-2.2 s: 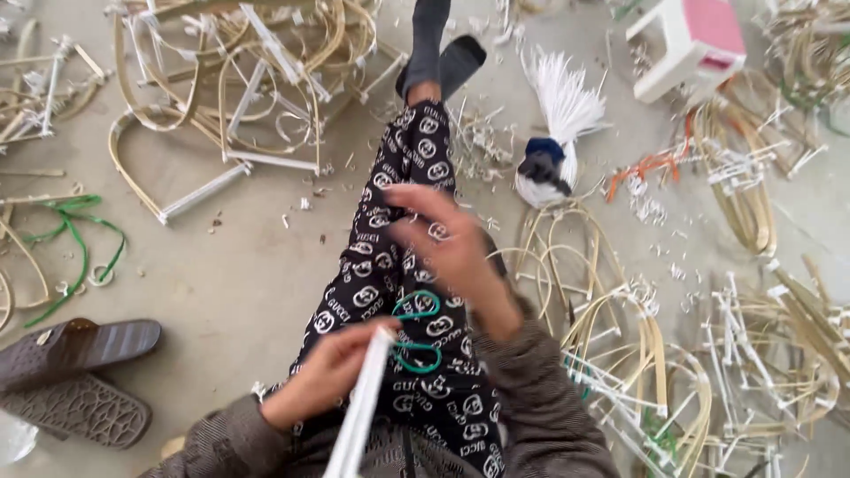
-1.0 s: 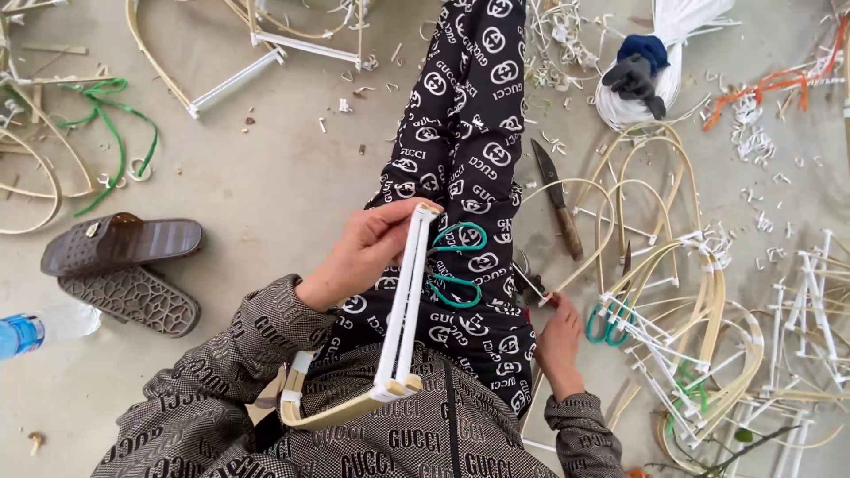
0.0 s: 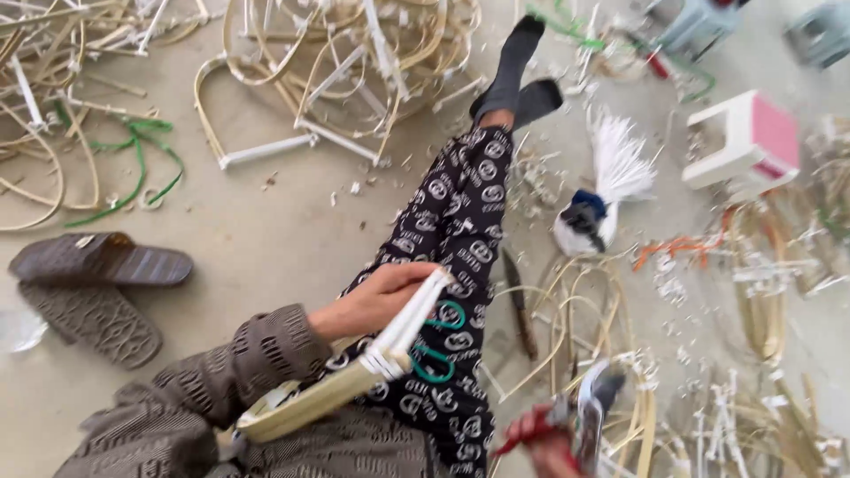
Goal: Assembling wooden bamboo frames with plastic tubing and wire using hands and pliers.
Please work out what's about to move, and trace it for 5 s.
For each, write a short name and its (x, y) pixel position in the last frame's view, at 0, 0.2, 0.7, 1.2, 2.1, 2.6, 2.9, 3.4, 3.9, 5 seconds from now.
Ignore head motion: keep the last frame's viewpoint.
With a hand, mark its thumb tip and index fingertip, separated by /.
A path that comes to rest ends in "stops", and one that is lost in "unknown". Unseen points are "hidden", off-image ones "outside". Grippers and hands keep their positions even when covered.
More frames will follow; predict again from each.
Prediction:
arched bamboo frame with white crossbars: (365, 358) (387, 411) (379, 365) (417, 358) (370, 416) (358, 401) (353, 411) (367, 389) (326, 291) (497, 219)
red-handled pruning shears: (519, 364) (528, 358) (557, 328) (506, 283) (469, 324) (473, 312) (453, 317) (440, 302) (433, 274) (449, 301)
left hand: (430, 284)/(447, 283) (446, 312)/(467, 305) (407, 274)/(425, 259) (422, 324)/(453, 301) (417, 313)/(434, 299) (416, 305)/(436, 293) (411, 315)/(436, 300) (408, 292)/(425, 286) (328, 221)/(341, 212) (475, 263)/(477, 197)

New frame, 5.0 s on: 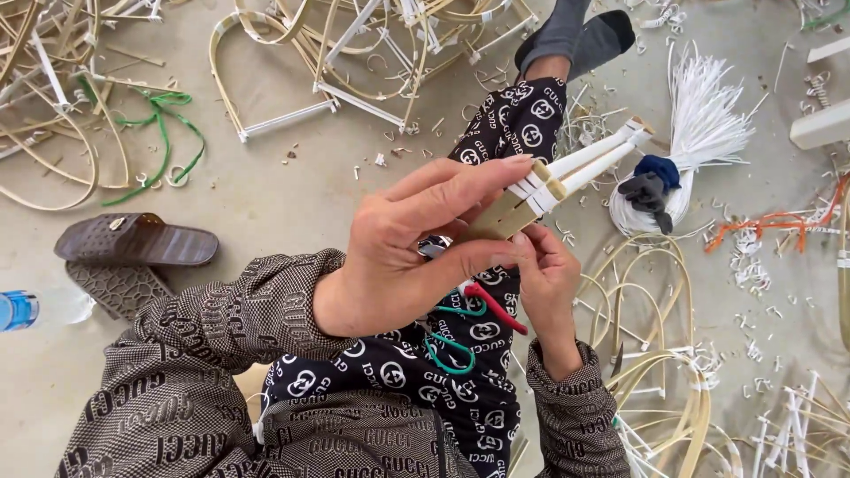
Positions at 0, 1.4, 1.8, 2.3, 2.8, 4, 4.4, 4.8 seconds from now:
arched bamboo frame with white crossbars: (545, 189) (458, 169) (539, 199) (500, 206) hidden hidden hidden hidden
arched bamboo frame with white crossbars: hidden hidden hidden (700, 424) (705, 388) (631, 276) (560, 218) (530, 200)
bunch of thin bamboo arches: hidden hidden hidden hidden (697, 427) (685, 312) (802, 355) (674, 421)
left hand: (506, 255)/(509, 173) (424, 191)/(425, 155) (438, 235)/(454, 184) (432, 197)/(449, 177) (352, 110)/(366, 105) (592, 291)/(612, 265) (469, 218)/(484, 210) (441, 216)/(455, 207)
right hand: (520, 238)/(515, 225) (494, 294)/(518, 281) (560, 262)/(564, 249) (559, 305)/(542, 293) (613, 346)/(631, 349) (662, 386)/(675, 342) (834, 466)/outside (669, 372)/(703, 355)

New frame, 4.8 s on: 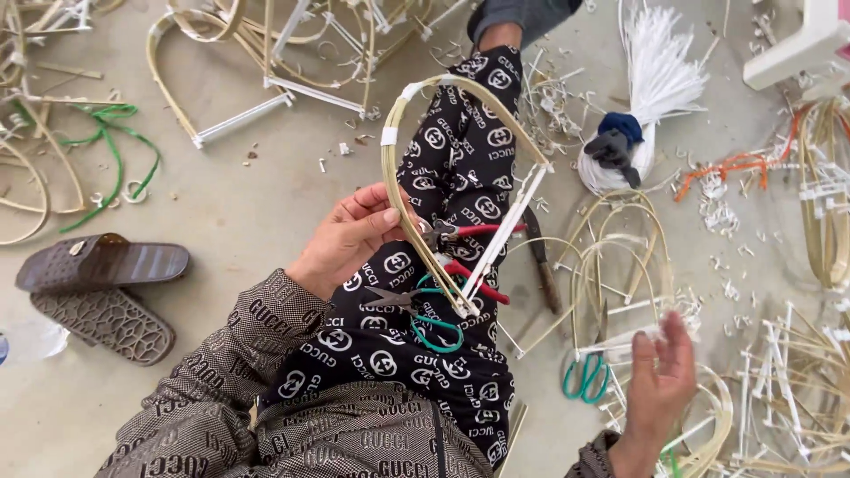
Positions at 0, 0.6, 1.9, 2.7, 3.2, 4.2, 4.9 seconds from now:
green-handled scissors: (425, 315) (419, 290) (406, 289) (418, 293) (434, 296) (422, 296) (422, 313)
arched bamboo frame with white crossbars: (458, 193) (357, 189) (348, 188) (319, 221) (306, 211) (318, 220) (302, 213)
left hand: (389, 210)/(402, 198) (305, 259)/(328, 248) (382, 227)/(387, 194) (403, 255)/(407, 220) (386, 245)/(386, 207) (398, 268)/(403, 226) (385, 255)/(387, 219)
right hand: (637, 334)/(668, 313) (441, 313)/(432, 280) (460, 276)/(396, 306) (472, 290)/(409, 306) (469, 294)/(429, 311) (471, 285)/(421, 311) (477, 308)/(406, 323)

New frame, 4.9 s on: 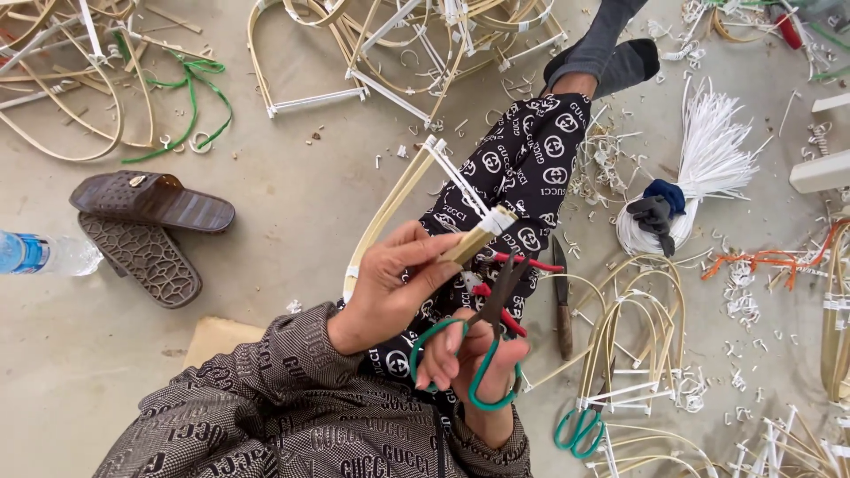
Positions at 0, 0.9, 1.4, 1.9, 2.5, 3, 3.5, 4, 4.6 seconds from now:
green-handled scissors: (482, 335) (476, 325) (485, 325) (471, 333) (513, 334) (570, 306) (612, 283) (609, 282) (494, 309)
arched bamboo frame with white crossbars: (428, 219) (434, 222) (438, 230) (433, 232) (414, 240) (430, 232) (435, 230) (392, 301) (369, 340)
left hand: (453, 270)/(466, 237) (464, 283)/(478, 250) (471, 300)/(489, 265) (451, 282)/(466, 248) (445, 316)/(472, 294) (446, 277)/(463, 250) (415, 250)/(430, 219) (441, 140)/(464, 149) (468, 232)/(484, 247)
right hand: (529, 342)/(452, 340) (524, 331)/(452, 343) (530, 333)/(468, 342) (521, 345)/(447, 350) (577, 326)/(521, 337) (502, 306)/(533, 278) (557, 278)/(572, 266) (611, 306)/(565, 266) (539, 306)/(459, 313)

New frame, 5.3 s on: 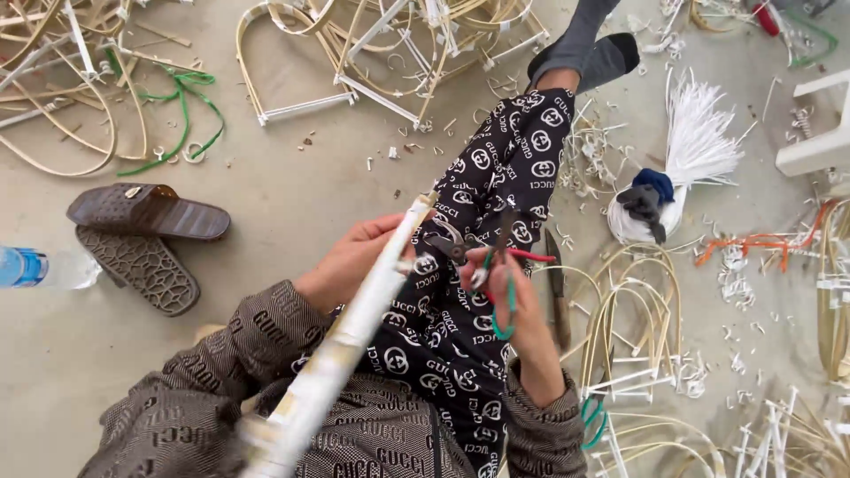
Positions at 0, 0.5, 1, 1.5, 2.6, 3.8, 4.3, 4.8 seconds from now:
green-handled scissors: (499, 276) (463, 302) (501, 272) (496, 282) (520, 285) (478, 312) (449, 322) (456, 321)
arched bamboo frame with white crossbars: (345, 339) (365, 346) (328, 339) (410, 264) (439, 219) (412, 167) (403, 194) (424, 218)
left hand: (405, 230)/(430, 218) (423, 238)/(451, 229) (403, 237)/(427, 226) (348, 162)/(341, 129) (432, 280)/(425, 235) (388, 241)/(388, 224) (428, 250)/(423, 236) (450, 274)/(459, 257)
right hand: (520, 265)/(478, 253) (494, 291)/(429, 311) (546, 260)/(476, 256) (483, 289)/(472, 277) (503, 284)/(492, 264) (471, 324)/(447, 292) (485, 325)/(417, 335) (498, 329)/(433, 341)

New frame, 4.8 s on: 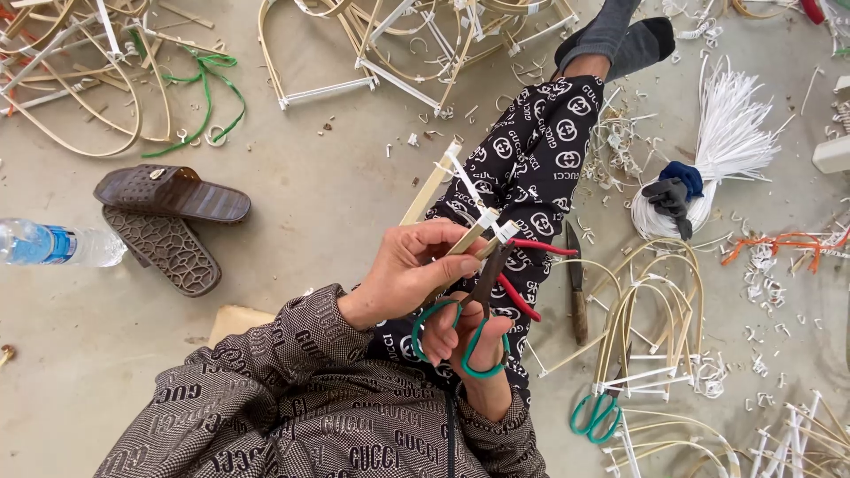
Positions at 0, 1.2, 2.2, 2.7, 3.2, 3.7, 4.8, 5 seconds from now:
green-handled scissors: (471, 312) (471, 317) (474, 320) (553, 305) (527, 268) (557, 264) (641, 205) (493, 263)
arched bamboo frame with white crossbars: (449, 206) (433, 220) (417, 224) (322, 144) (434, 205) (354, 180) (414, 200) (389, 113)
white-wrapped crossbar stick: hidden hidden hidden hidden (449, 182) (529, 361) hidden hidden
left hand: (471, 264)/(482, 248) (468, 271)/(478, 249) (454, 274)/(464, 255) (360, 206)/(368, 188) (440, 261)/(444, 242) (382, 222)/(381, 215) (381, 225)/(385, 214) (367, 237)/(372, 230)
right hand: (515, 323)/(447, 330) (510, 316)/(454, 331) (516, 324)/(455, 334) (608, 326)/(535, 297) (474, 282)/(499, 237) (530, 250)/(547, 243) (656, 204)/(620, 169) (490, 284)/(469, 233)

